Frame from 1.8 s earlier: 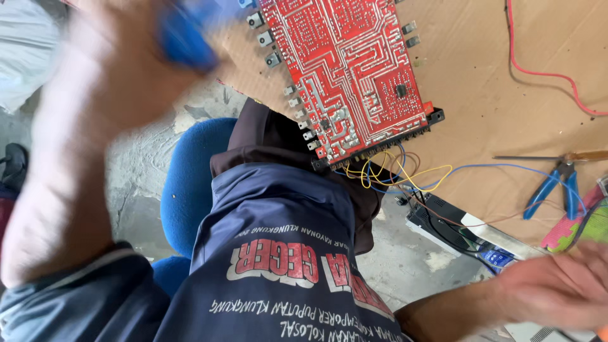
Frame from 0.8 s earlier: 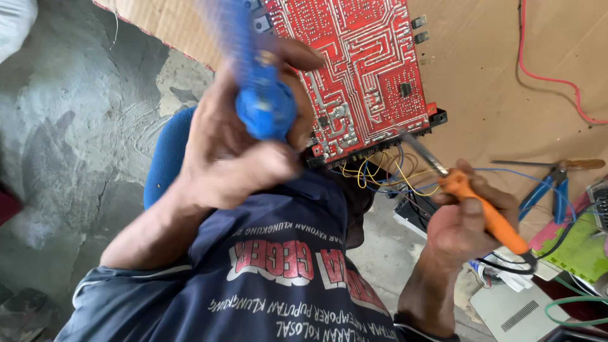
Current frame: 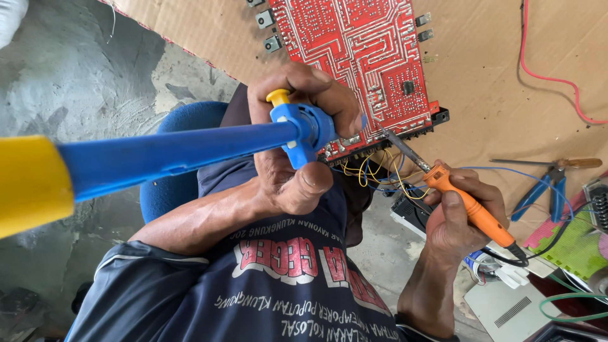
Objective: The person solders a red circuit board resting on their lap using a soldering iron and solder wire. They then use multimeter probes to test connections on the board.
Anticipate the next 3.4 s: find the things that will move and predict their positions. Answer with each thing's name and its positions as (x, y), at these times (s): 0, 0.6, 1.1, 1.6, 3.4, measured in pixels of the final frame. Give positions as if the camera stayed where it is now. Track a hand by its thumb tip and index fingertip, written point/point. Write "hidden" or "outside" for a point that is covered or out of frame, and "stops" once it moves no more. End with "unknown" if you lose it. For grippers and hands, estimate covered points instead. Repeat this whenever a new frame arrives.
blue and yellow desoldering pump: (290, 131) (286, 127) (300, 129) (304, 127) (142, 101)
orange soldering iron: (451, 190) (454, 192) (449, 191) (447, 190) (502, 156)
left hand: (316, 176)/(309, 94) (314, 171)/(309, 92) (330, 172)/(325, 92) (334, 172)/(331, 91) (315, 150)/(287, 59)
right hand: (449, 193)/(456, 183) (452, 194)/(460, 190) (447, 190)/(454, 187) (446, 191)/(453, 185) (545, 255)/(569, 217)

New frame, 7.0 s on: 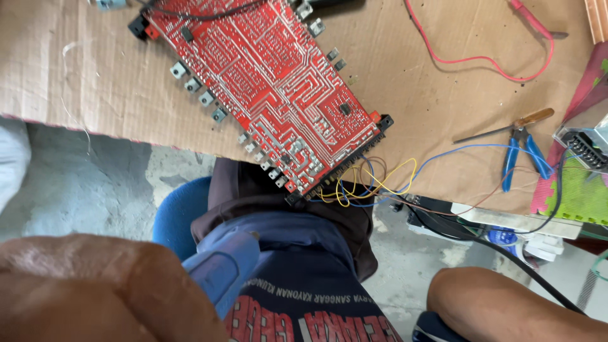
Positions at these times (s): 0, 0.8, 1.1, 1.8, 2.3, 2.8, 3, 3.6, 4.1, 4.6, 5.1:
blue and yellow desoldering pump: hidden outside (151, 155) (275, 187) (178, 145) (186, 145) (188, 144) (203, 146) (225, 153) (72, 150) (283, 238)
orange soldering iron: hidden hidden hidden (444, 170) (420, 168) (419, 166) (418, 165) (418, 162) (419, 163) (473, 147) (412, 172)

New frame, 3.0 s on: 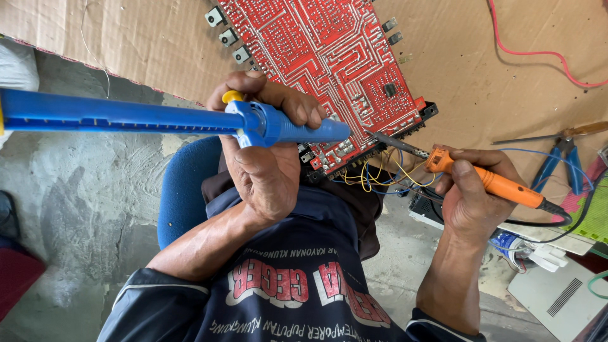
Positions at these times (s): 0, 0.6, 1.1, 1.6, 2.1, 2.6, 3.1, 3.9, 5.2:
blue and yellow desoldering pump: (244, 123) (258, 127) (282, 139) (110, 108) (303, 218) (302, 205) (98, 94) (229, 114) (289, 121)
orange soldering iron: (461, 168) (461, 164) (463, 166) (539, 165) (465, 181) (450, 174) (472, 179) (461, 170) (460, 167)
left hand: (241, 154)/(259, 88) (255, 159)/(268, 95) (284, 166)/(293, 108) (138, 121)/(105, 44) (299, 235)/(309, 202) (326, 204)/(330, 199) (52, 129)/(99, 34) (218, 134)/(237, 67) (301, 146)/(298, 75)
right hand: (463, 161)/(461, 155) (463, 157)/(463, 155) (463, 159)/(464, 157) (550, 185)/(561, 159) (476, 225)/(482, 175) (483, 233)/(479, 177) (477, 174)/(477, 168) (467, 166)/(468, 159) (460, 167)/(462, 156)

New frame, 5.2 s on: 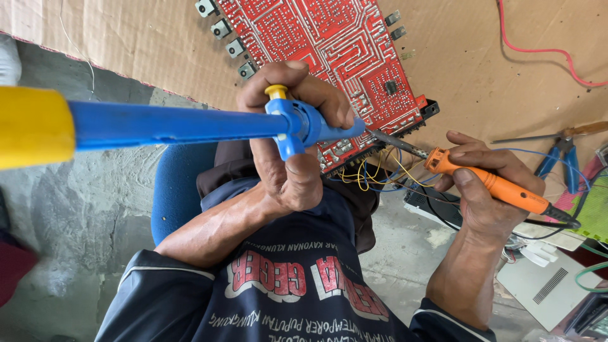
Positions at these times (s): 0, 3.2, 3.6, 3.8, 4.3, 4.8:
blue and yellow desoldering pump: (287, 125) outside stops
orange soldering iron: (461, 170) (453, 111) (456, 116) (455, 115) (534, 137) (394, 202)
right hand: (461, 170)/(463, 158) (397, 135)/(446, 108) (400, 134)/(452, 110) (400, 137)/(451, 111) (488, 160)/(535, 138) (314, 305)/(431, 280)

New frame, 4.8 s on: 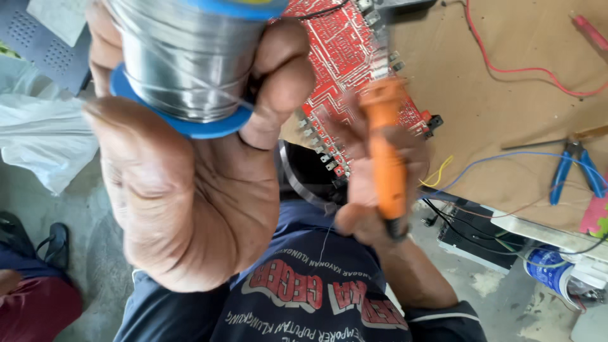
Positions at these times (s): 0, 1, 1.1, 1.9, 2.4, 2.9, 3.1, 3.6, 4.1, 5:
orange soldering iron: (385, 119) (495, 154) (485, 149) (436, 153) (419, 152) (483, 145) (475, 151) (466, 152) stops
blue spool of solder wire: (190, 62) (197, 99) (192, 97) (195, 88) stops
thin yellow wire: (435, 174) (435, 174) (435, 174) (386, 154) (383, 146) (377, 138) (375, 134) stops
left hand: (114, 113)/(101, 36) (199, 96)/(182, 73) (203, 89)/(188, 66) (361, 172)/(361, 170) (379, 176)/(380, 156) (362, 149)/(354, 154) (361, 145)/(355, 151) stops
right hand: (341, 219)/(410, 155) (462, 167)/(477, 167) (454, 163)/(470, 164) (413, 171)/(433, 168) (398, 167)/(414, 161) (488, 146)/(493, 139) (476, 149)/(484, 145) (467, 143)/(471, 147) stops

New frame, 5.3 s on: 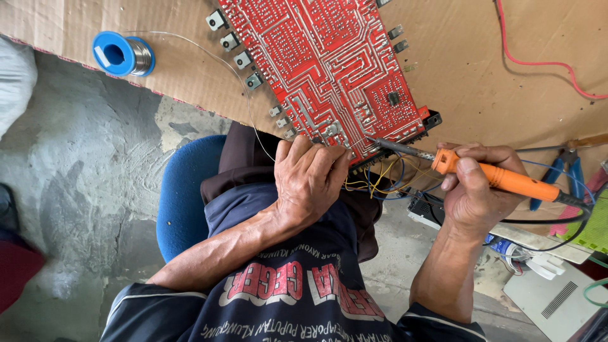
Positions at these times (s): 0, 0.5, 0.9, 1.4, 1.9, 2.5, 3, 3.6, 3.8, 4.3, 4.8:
orange soldering iron: (463, 166) (463, 168) (474, 174) (466, 170) (464, 169) (464, 169) (476, 174) (466, 171) stops
right hand: (466, 158)/(469, 159) (466, 161)/(468, 159) (476, 167)/(478, 165) (468, 161)/(471, 163) (467, 161)/(471, 162) (465, 162)/(469, 161) (484, 167)/(486, 169) (470, 164)/(472, 165) (468, 163)/(472, 165) (470, 161)/(472, 164) (470, 159)/(471, 163)

